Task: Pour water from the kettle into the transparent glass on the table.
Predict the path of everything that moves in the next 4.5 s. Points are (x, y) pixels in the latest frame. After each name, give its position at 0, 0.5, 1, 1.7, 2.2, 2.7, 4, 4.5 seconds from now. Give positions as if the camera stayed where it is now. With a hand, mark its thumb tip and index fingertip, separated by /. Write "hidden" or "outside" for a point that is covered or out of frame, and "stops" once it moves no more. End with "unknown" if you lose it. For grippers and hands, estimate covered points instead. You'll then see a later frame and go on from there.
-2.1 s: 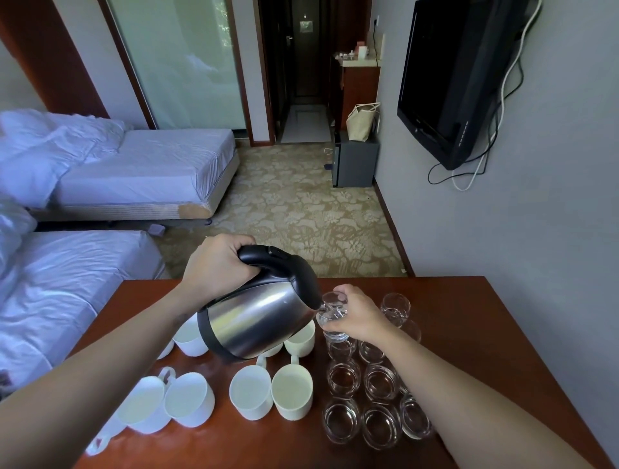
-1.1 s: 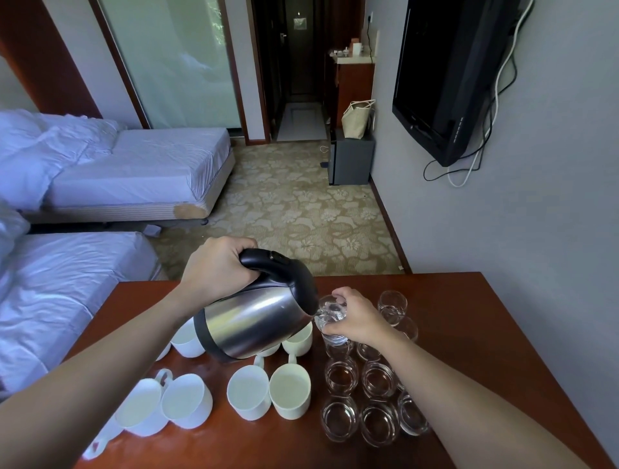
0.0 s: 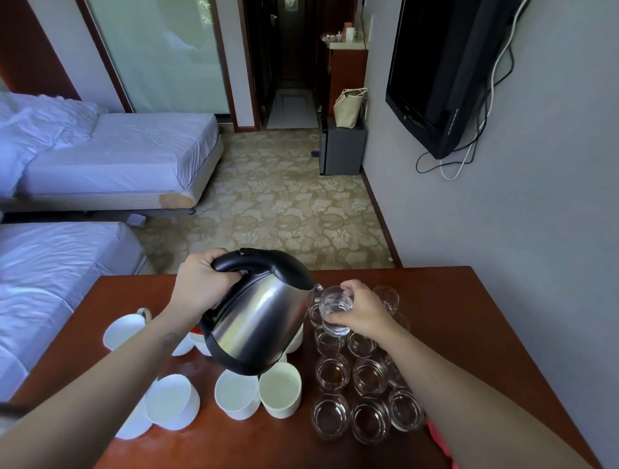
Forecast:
steel kettle with black handle: (258, 311) (274, 285) (286, 278) (301, 278) (314, 278) (302, 282) (252, 326) (252, 322)
small transparent glass: (337, 309) (349, 288) (349, 297) (352, 304) stops
small transparent glass: (385, 299) (385, 299) (385, 299) (385, 299) (381, 301) (379, 279) (332, 331) (331, 332)
left hand: (238, 275)/(241, 271) (242, 264)/(244, 258) (257, 261)/(259, 257) (272, 264)/(272, 258) (285, 264)/(289, 257) (272, 265)/(278, 259) (256, 282)/(257, 279) (259, 279)/(251, 280)
right hand: (324, 317)/(342, 283) (341, 298)/(357, 270) (342, 307)/(355, 282) (366, 300)/(380, 279) (372, 309)/(393, 289) (367, 283)/(388, 263) (321, 347)/(332, 304) (321, 348)/(332, 305)

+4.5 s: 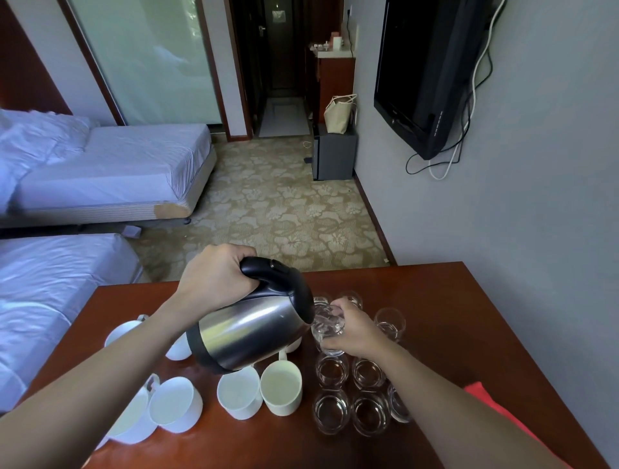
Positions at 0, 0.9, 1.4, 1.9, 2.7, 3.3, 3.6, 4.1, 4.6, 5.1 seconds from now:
steel kettle with black handle: (251, 319) (257, 319) (260, 317) (263, 318) (282, 286) (296, 271) (309, 272) (314, 273) (302, 271) (233, 285)
small transparent glass: (329, 329) (331, 333) (332, 333) (335, 334) (366, 282) (371, 288) (373, 298) (373, 303) (373, 296) hidden
left hand: (257, 277)/(249, 278) (263, 275)/(256, 280) (266, 275)/(258, 277) (259, 277)/(267, 276) (244, 268)/(247, 256) (258, 261)/(266, 248) (273, 261)/(276, 250) (275, 261)/(280, 253) (260, 260)/(264, 248) (176, 275)/(172, 258)
right hand: (319, 344)/(329, 303) (323, 345)/(332, 305) (324, 347)/(333, 306) (325, 349)/(334, 310) (356, 289)/(376, 267) (362, 293)/(382, 275) (365, 303)/(384, 283) (368, 310)/(383, 288) (340, 263)/(328, 257) (240, 279)/(262, 243)

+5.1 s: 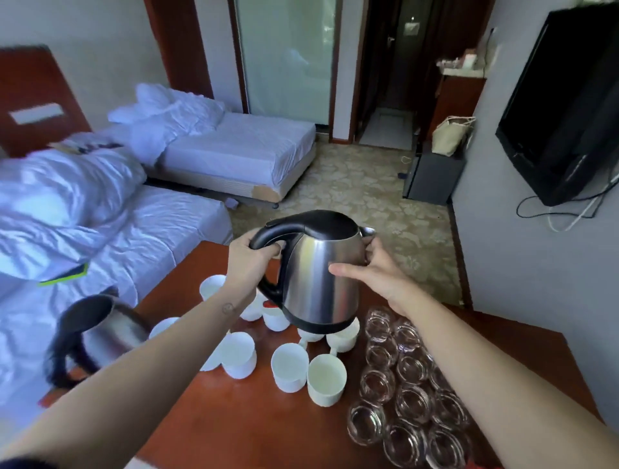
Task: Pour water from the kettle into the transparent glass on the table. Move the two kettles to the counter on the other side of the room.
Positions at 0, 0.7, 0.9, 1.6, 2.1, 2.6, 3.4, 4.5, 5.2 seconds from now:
steel kettle with black handle: (319, 272) (155, 246) (147, 238) (171, 259) stops
steel kettle with black handle: (100, 337) (100, 337) (100, 337) (100, 337) (100, 337) (100, 337) (125, 322) (136, 321) (136, 321)
left hand: (278, 248)/(279, 234) (102, 238)/(103, 230) (104, 234)/(111, 225) (137, 264)/(142, 255) (147, 269)/(146, 257) (90, 281)/(83, 275) (76, 321)/(105, 283) (42, 305)/(59, 280) (40, 261)/(61, 249)
right hand: (327, 269)/(352, 244) (149, 246)/(191, 211) (136, 239)/(186, 215) (165, 265)/(198, 250) (168, 267)/(206, 251) (138, 283)/(151, 258) (125, 316)/(145, 281) (102, 284)/(113, 270) (77, 258)/(90, 252)

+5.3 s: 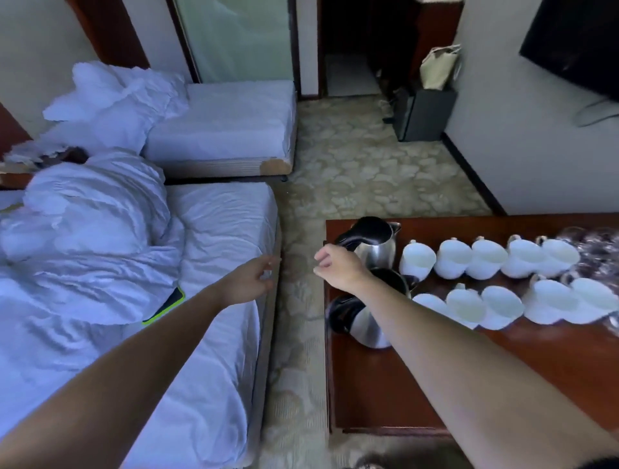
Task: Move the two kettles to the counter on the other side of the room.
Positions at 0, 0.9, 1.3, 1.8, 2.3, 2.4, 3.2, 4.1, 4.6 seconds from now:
steel kettle with black handle: (371, 243) (364, 245) (362, 246) (338, 246) (307, 169) (304, 152) (300, 88) (340, 26) (350, 6)
steel kettle with black handle: (373, 314) (373, 314) (378, 308) (370, 301) (355, 199) (355, 179) (345, 105) (367, 30) (371, 11)
left hand: (272, 280)/(279, 263) (340, 255)/(342, 237) (342, 262)/(341, 254) (323, 247)/(315, 247) (299, 163)/(286, 167) (297, 142)/(285, 149) (293, 81)/(287, 87) (337, 22)/(332, 27) (348, 2)/(344, 7)
right hand: (315, 268)/(314, 259) (368, 261)/(364, 257) (355, 283)/(350, 315) (335, 292)/(332, 299) (344, 180)/(338, 189) (349, 159)/(342, 170) (349, 83)/(350, 90) (372, 13)/(372, 18) outside/(375, 2)

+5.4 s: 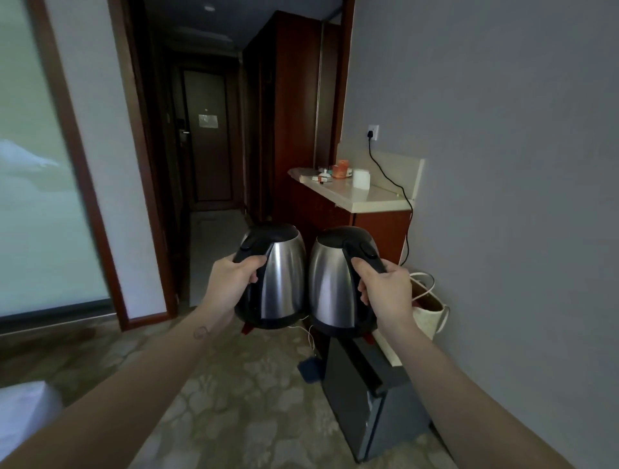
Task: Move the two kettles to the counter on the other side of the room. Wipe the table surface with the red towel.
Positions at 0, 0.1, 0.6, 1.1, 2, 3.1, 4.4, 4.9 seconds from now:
steel kettle with black handle: (274, 276) (277, 248) (297, 182) (321, 163) (330, 163) (333, 164) hidden hidden
steel kettle with black handle: (342, 280) (334, 255) (329, 189) (344, 170) (344, 169) (348, 166) hidden hidden
left hand: (265, 259)/(253, 276) (269, 237)/(258, 250) (297, 180)/(292, 185) (323, 162)/(318, 165) (339, 163)/(334, 166) (364, 177)/(378, 164) outside unknown
right hand: (355, 261)/(360, 277) (347, 238)/(349, 250) (341, 182)/(340, 187) (353, 164)/(353, 169) (355, 165)/(352, 170) (370, 179)/(382, 175) outside unknown

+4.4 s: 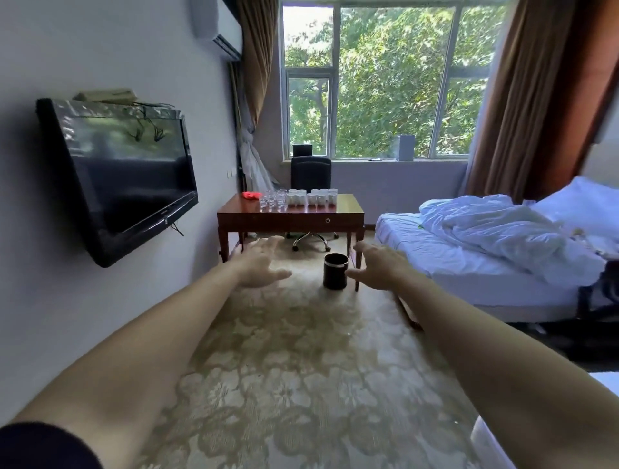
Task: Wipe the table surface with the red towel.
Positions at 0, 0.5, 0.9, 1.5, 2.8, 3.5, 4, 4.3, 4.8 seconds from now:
left hand: (292, 271)/(282, 236) (316, 234)/(313, 217) (340, 194)/(339, 185) (349, 175)/(349, 169) (347, 168)/(343, 165) (338, 171)/(332, 170) (327, 168)/(321, 167) (321, 169)/(315, 168) (320, 166)/(315, 165)
right hand: (346, 270)/(354, 250) (354, 232)/(362, 220) (365, 193)/(369, 185) (367, 175)/(371, 171) (361, 164)/(360, 163) (347, 169)/(342, 168) (332, 167)/(327, 167) (324, 167)/(319, 167) (318, 165)/(314, 166)

